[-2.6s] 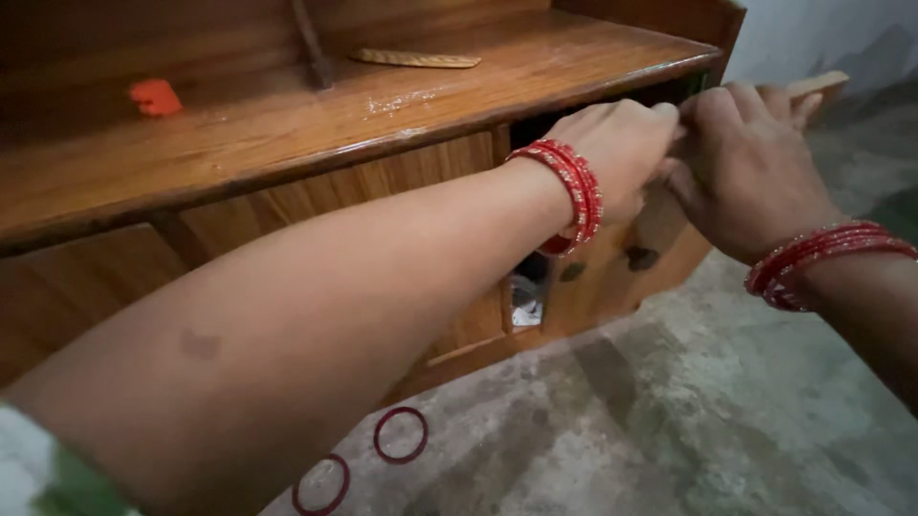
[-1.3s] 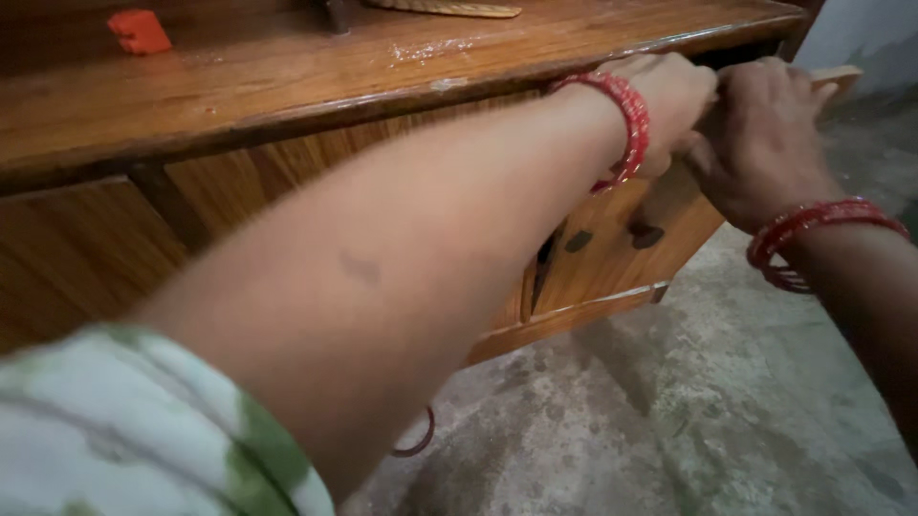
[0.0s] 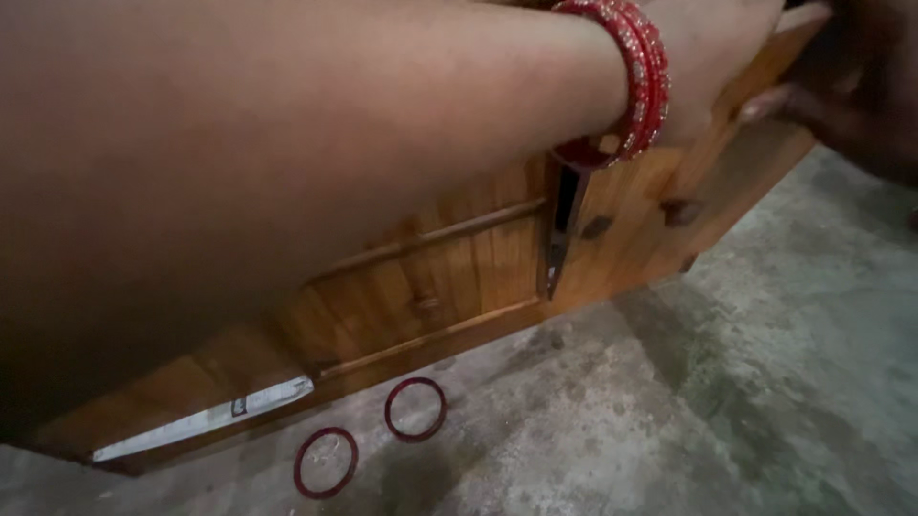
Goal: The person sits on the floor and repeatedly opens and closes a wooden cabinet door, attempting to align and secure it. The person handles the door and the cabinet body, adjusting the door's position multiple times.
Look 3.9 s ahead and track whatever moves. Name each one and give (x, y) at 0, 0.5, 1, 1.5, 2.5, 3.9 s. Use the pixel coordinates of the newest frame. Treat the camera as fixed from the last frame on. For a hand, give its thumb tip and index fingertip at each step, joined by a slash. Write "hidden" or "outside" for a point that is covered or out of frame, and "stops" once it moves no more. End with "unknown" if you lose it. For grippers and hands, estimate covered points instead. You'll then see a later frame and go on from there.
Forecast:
wooden cabinet door with round knob and black hexagon: (686, 172) (688, 157) (703, 142) (702, 145) (713, 137) (699, 135)
left hand: (709, 138)/(766, 56) (691, 92)/(740, 8) (718, 83)/outside (682, 100)/outside (800, 37)/outside (846, 21)/outside
right hand: (727, 115)/(761, 13) (744, 93)/outside (759, 87)/outside (773, 74)/outside (799, 67)/outside (767, 120)/(840, 61)

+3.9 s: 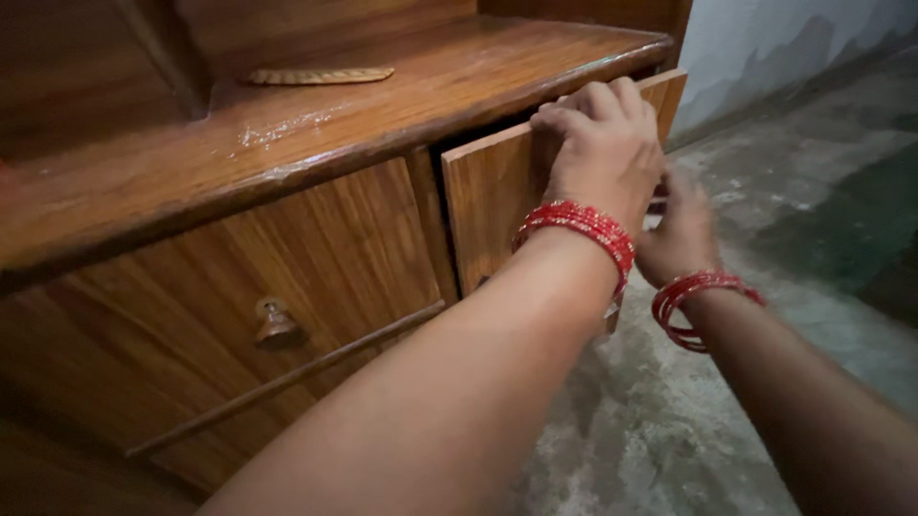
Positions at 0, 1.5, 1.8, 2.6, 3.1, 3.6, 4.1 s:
wooden cabinet door with round knob and black hexagon: (552, 229) (551, 232) (554, 249) (542, 226) (540, 251) (546, 246) (559, 261)
left hand: (623, 144)/(600, 105) (618, 145)/(597, 120) (596, 151)/(591, 121) (502, 128)/(501, 135) (524, 234)/(507, 173) (506, 171)/(479, 130) (535, 162)/(537, 115)
right hand: (605, 210)/(645, 160) (618, 165)/(650, 71) (602, 186)/(656, 74) (566, 192)/(651, 68) (556, 174)/(547, 110) (544, 184)/(549, 112) (546, 198)/(554, 128)

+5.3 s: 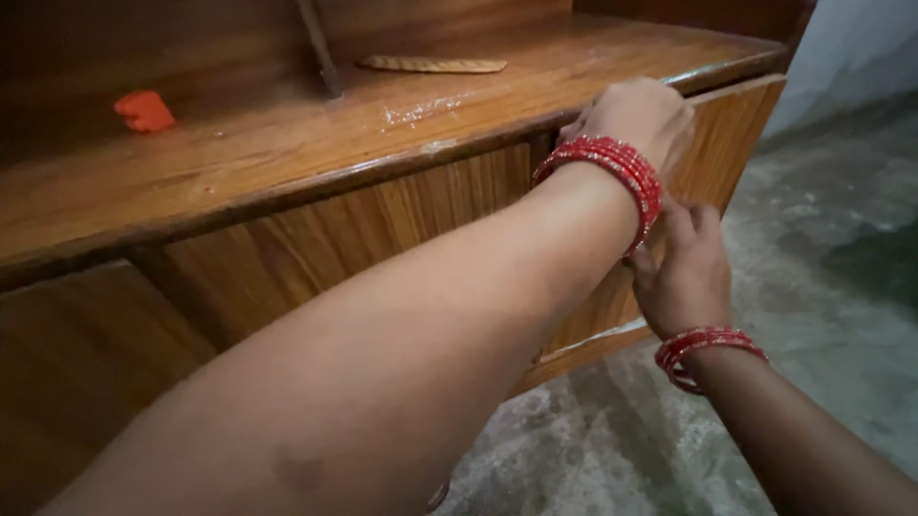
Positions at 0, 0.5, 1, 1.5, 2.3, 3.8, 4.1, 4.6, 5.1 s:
wooden cabinet door with round knob and black hexagon: (653, 229) (638, 236) (643, 226) (627, 223) (638, 223) (629, 223) stops
left hand: (627, 155)/(605, 140) (614, 147)/(596, 137) (643, 147)/(624, 148) (602, 147)/(572, 141) (558, 309)/(555, 282) (556, 319)/(549, 311) (555, 327)/(551, 318) (557, 339)/(556, 329) (557, 343)/(555, 330)
right hand: (624, 252)/(653, 204) (610, 259)/(646, 202) (562, 300)/(633, 238) (532, 323)/(595, 258) (534, 327)/(590, 286) (537, 357)/(583, 302) (533, 351)/(584, 299) (537, 349)/(576, 304) (537, 346)/(588, 308)

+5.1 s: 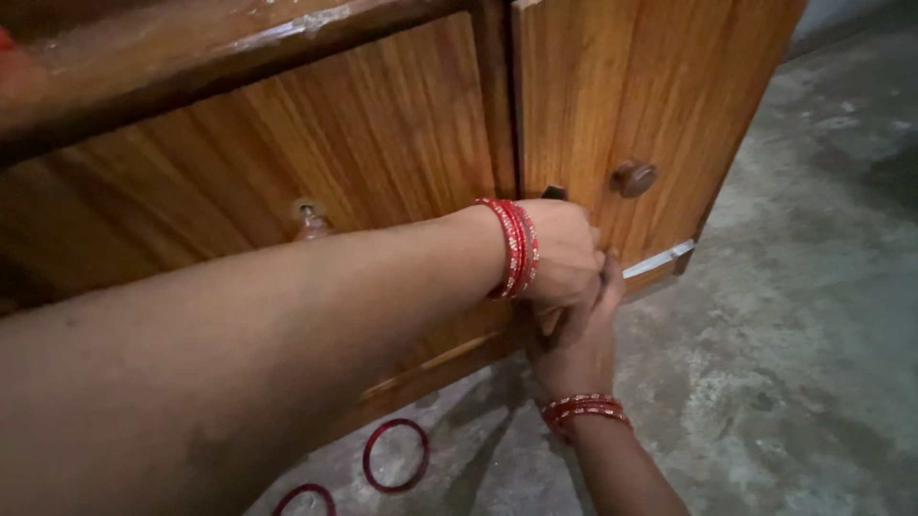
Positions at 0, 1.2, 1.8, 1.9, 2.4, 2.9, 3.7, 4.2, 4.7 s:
wooden cabinet door with round knob and black hexagon: (640, 143) (642, 143) (627, 152) (624, 155) (629, 157) (626, 145) (641, 132) (638, 133) (626, 151)
left hand: (552, 298)/(551, 283) (549, 287)/(546, 265) (562, 286)/(569, 262) (579, 270)/(594, 244) (635, 220)/(628, 201) (629, 212)/(611, 200) (637, 203)/(618, 195) (667, 172)/(646, 163) outside
right hand: (530, 303)/(590, 256) (571, 275)/(550, 276) (608, 258)/(588, 252) (609, 263)/(595, 254) (613, 232)/(613, 215) (626, 208)/(636, 179) (740, 44)/outside (774, 16)/outside (788, 30)/outside

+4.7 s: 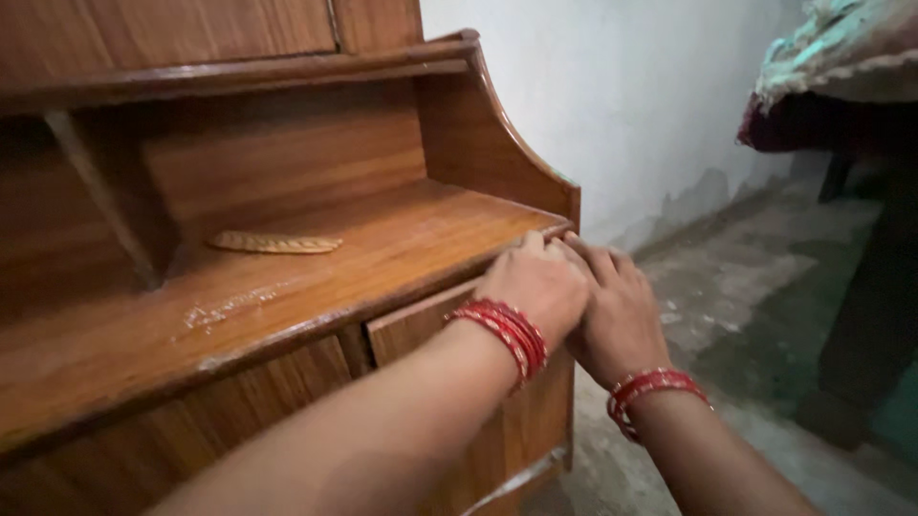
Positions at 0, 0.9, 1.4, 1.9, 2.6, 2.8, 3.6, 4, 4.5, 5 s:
wooden cabinet door with round knob and black hexagon: (480, 398) (480, 392) (474, 388) (472, 382) (458, 381) (455, 384) (459, 388) (462, 382) (465, 375) (468, 358)
left hand: (560, 289)/(552, 276) (551, 302)/(559, 264) (566, 281)/(560, 267) (577, 276)/(566, 270) (579, 272)/(564, 258) (577, 271)/(562, 258) (580, 268)/(561, 255) (580, 266)/(565, 252) (584, 264)/(564, 249) (588, 262)/(571, 247)
right hand: (566, 312)/(561, 242) (560, 318)/(565, 241) (582, 351)/(577, 286) (558, 409)/(578, 367) (499, 430)/(542, 375) (505, 423)/(542, 382) (503, 459)/(531, 446) (499, 468)/(523, 449) (491, 457)/(522, 447) (525, 450)/(538, 445)

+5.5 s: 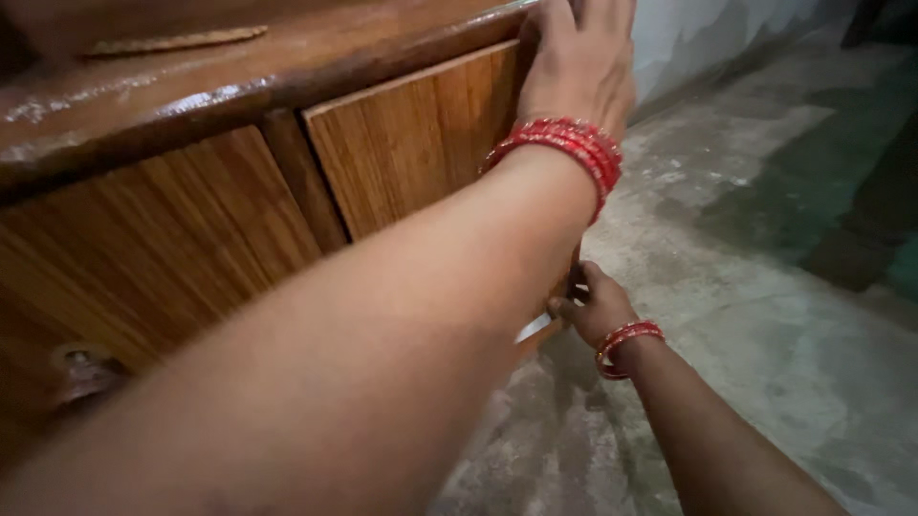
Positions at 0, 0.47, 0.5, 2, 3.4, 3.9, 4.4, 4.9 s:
wooden cabinet door with round knob and black hexagon: (456, 186) (453, 174) (455, 177) (444, 183) (467, 210) (465, 203) (471, 200) (481, 200)
left hand: (599, 73)/(594, 24) (583, 244)/(588, 216) (585, 243)/(589, 216) (585, 234)/(583, 213) (544, 129)/(561, 85) (498, 149)/(491, 127) (502, 159)/(537, 76) (553, 124)/outside
right hand: (552, 303)/(565, 268) (564, 300)/(578, 256) (563, 300)/(575, 259) (497, 335)/(518, 299) (508, 224)/(565, 194) (448, 256)/(454, 237) (460, 251)/(464, 235) (504, 172)/(555, 59)

